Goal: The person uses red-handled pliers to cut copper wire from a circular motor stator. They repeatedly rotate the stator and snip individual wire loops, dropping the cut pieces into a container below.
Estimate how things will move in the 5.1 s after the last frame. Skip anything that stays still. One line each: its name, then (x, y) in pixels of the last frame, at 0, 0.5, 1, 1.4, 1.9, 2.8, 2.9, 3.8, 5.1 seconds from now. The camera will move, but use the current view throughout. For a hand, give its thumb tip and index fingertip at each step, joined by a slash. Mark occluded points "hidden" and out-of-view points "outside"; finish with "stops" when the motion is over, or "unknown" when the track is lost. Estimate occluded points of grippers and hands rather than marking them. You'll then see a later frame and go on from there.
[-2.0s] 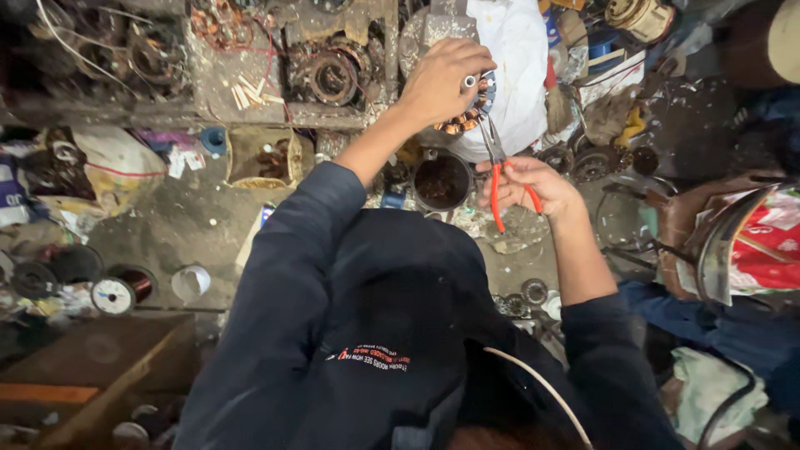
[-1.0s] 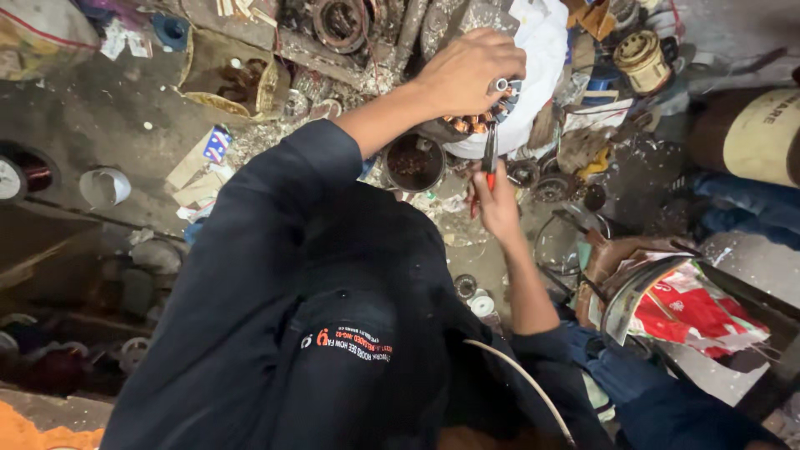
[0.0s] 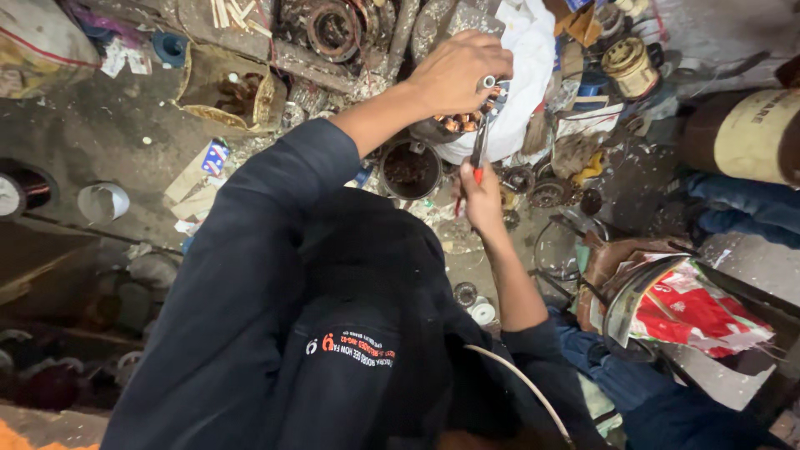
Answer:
red-handled needle-nose pliers: (478, 167) (478, 167) (475, 171) (475, 166) (476, 175) (477, 167) (475, 168) (467, 162) (448, 178)
left hand: (488, 83)/(503, 72) (492, 87)/(506, 71) (491, 84)/(507, 70) (491, 84)/(505, 72) (494, 89)/(505, 74) (490, 85)/(505, 69) (488, 83)/(503, 69) (486, 73)/(505, 66) (471, 77)/(498, 73)
right hand: (465, 158)/(467, 161) (466, 164)/(456, 162) (472, 168)/(455, 169) (462, 160)/(467, 154) (492, 167)/(481, 176) (483, 161)/(468, 169) (483, 163)/(471, 168) (452, 169)/(472, 149) (434, 196)/(429, 170)

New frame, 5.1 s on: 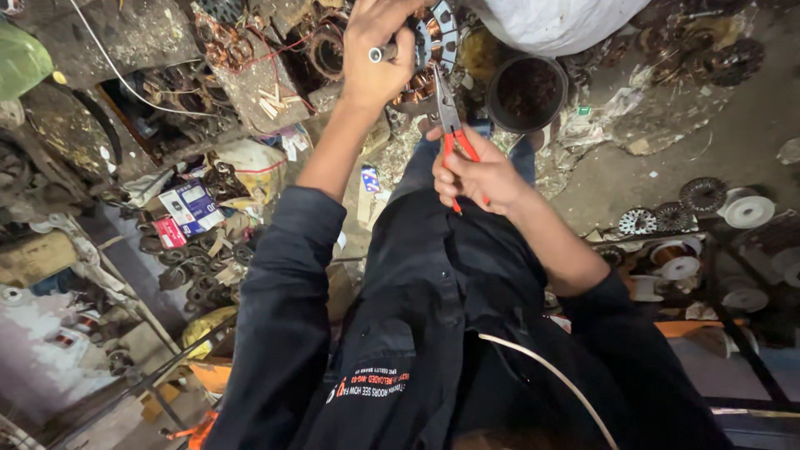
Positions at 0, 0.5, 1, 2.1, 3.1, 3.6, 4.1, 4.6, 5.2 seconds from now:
circular motor stator with copper coils: (415, 53) (405, 51) (436, 23) (451, 28) (437, 34) (438, 36) (444, 20) (434, 33) (438, 34)
red-handled needle-nose pliers: (455, 135) (449, 148) (444, 138) (483, 147) (487, 131) (478, 126) (473, 117) (466, 131) (473, 113)
left hand: (400, 25)/outside (393, 30)/(412, 4) (448, 7)/outside (458, 8)/outside (433, 7)/outside (435, 12)/outside outside (431, 7)/outside (432, 7)/outside
right hand: (445, 163)/(434, 137) (450, 155)/(451, 131) (440, 147)/(441, 132) (494, 163)/(489, 142) (493, 139)/(477, 138) (485, 133)/(468, 126) (463, 134)/(464, 127) (471, 132)/(452, 129) (468, 133)/(472, 119)

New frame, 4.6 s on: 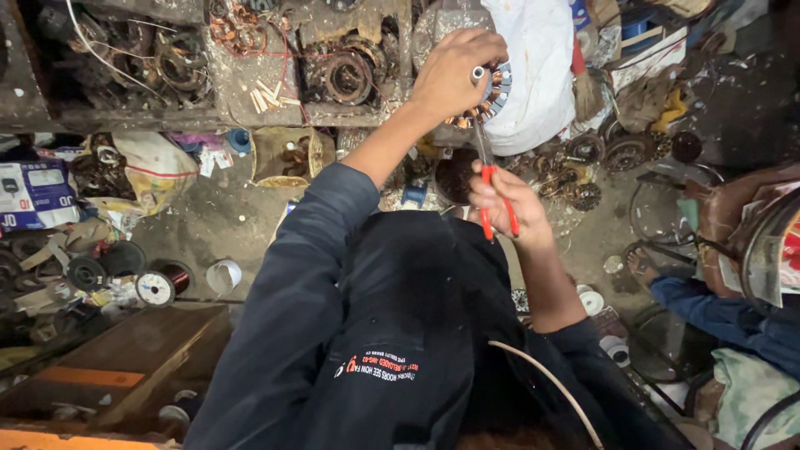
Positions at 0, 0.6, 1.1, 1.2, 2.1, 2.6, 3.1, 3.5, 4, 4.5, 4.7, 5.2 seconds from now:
circular motor stator with copper coils: (479, 89) (481, 91) (477, 88) (476, 89) (473, 92) (475, 90) (475, 92) (476, 90) (476, 90) (482, 84) (494, 81) (491, 88)
red-handled needle-nose pliers: (488, 170) (489, 159) (499, 177) (498, 172) (490, 169) (472, 172) (472, 172) (476, 174) (472, 173) (500, 184) (522, 181) (523, 155)
left hand: (483, 69)/(500, 53) (483, 70)/(500, 54) (481, 69)/(500, 55) (480, 70)/(500, 55) (475, 72)/(497, 57) (478, 70)/(497, 54) (481, 73)/(494, 56) (483, 73)/(494, 55) (480, 73)/(493, 59) (487, 63)/(502, 41) (495, 64)/(511, 34) (486, 67)/(508, 44)
right hand: (493, 172)/(474, 166) (481, 174)/(486, 165) (492, 185)/(480, 174) (495, 179)/(480, 170) (489, 177)/(473, 170) (469, 177)/(457, 166) (463, 175)/(458, 168) (480, 167)/(470, 177) (466, 172)/(460, 179) (499, 192)/(488, 182) (520, 190)/(520, 174) (526, 164)/(526, 145)

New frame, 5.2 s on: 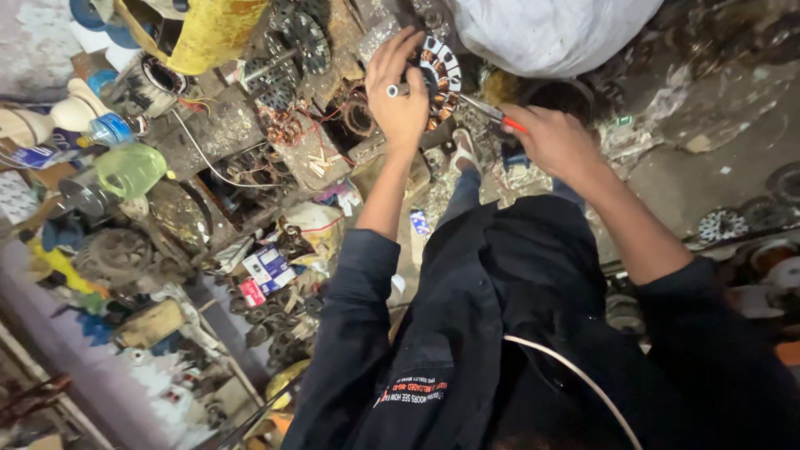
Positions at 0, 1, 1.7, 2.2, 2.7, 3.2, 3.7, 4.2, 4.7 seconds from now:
circular motor stator with copper coils: (426, 84) (424, 100) (429, 94) (423, 106) (430, 94) (427, 97) (426, 94) (422, 83) (421, 94)
red-handled needle-nose pliers: (506, 120) (492, 127) (508, 129) (495, 147) (486, 157) (479, 151) (485, 148) (480, 119) (501, 137)
left hand: (410, 69)/(418, 35) (411, 84)/(415, 50) (420, 78)/(421, 47) (423, 88)/(426, 60) (418, 83)/(427, 51) (417, 83)/(426, 53) (417, 87)/(428, 58) (416, 84)/(428, 54) (422, 86)/(425, 66)
right hand: (512, 129)/(505, 108) (500, 137)/(504, 129) (498, 139)/(515, 148) (492, 154)/(498, 166) (476, 149)/(484, 168) (467, 149)/(469, 158) (474, 157)/(471, 158) (481, 135)/(484, 116) (493, 148)/(490, 136)

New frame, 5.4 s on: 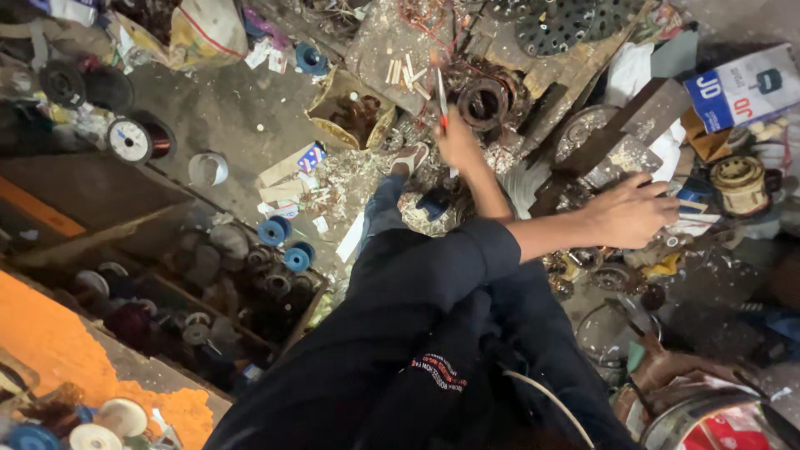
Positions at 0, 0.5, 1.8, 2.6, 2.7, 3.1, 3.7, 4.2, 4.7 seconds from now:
circular motor stator with copper coils: (638, 222) (628, 180) (688, 254) (689, 277) (691, 277) (691, 286) (671, 220) (654, 172) (639, 182)
red-handled needle-nose pliers: (442, 112) (524, 245) (734, 363) (727, 362) (703, 323) (696, 349) (690, 316) (622, 314) (586, 275)
left hand: (642, 228)/(661, 219) (640, 185)/(667, 170) (698, 237)/(752, 225) (700, 249)/(760, 246) (701, 252)/(759, 250) (699, 258)/(763, 258) (677, 192)/(724, 189) (674, 162)/(699, 152) (664, 169)/(696, 159)
right hand: (440, 132)/(444, 125) (523, 258)/(526, 254) (712, 326)/(733, 323) (698, 325)/(709, 329) (690, 321)/(697, 324) (687, 324)/(690, 329) (680, 316)/(666, 312) (618, 311)/(606, 311) (588, 282)/(573, 271)

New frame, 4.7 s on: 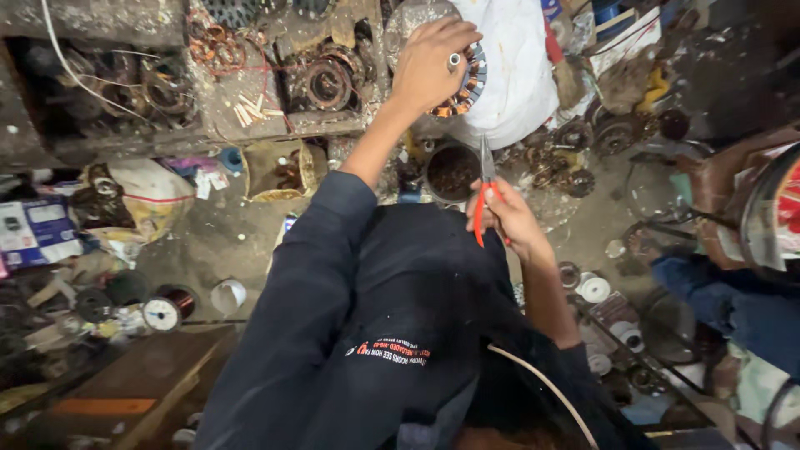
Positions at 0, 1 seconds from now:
circular motor stator with copper coils: (455, 81) (442, 65)
red-handled needle-nose pliers: (488, 185) (565, 201)
left hand: (463, 56)/(478, 29) (440, 39)/(459, 9)
right hand: (491, 189)/(478, 189) (562, 200)/(552, 199)

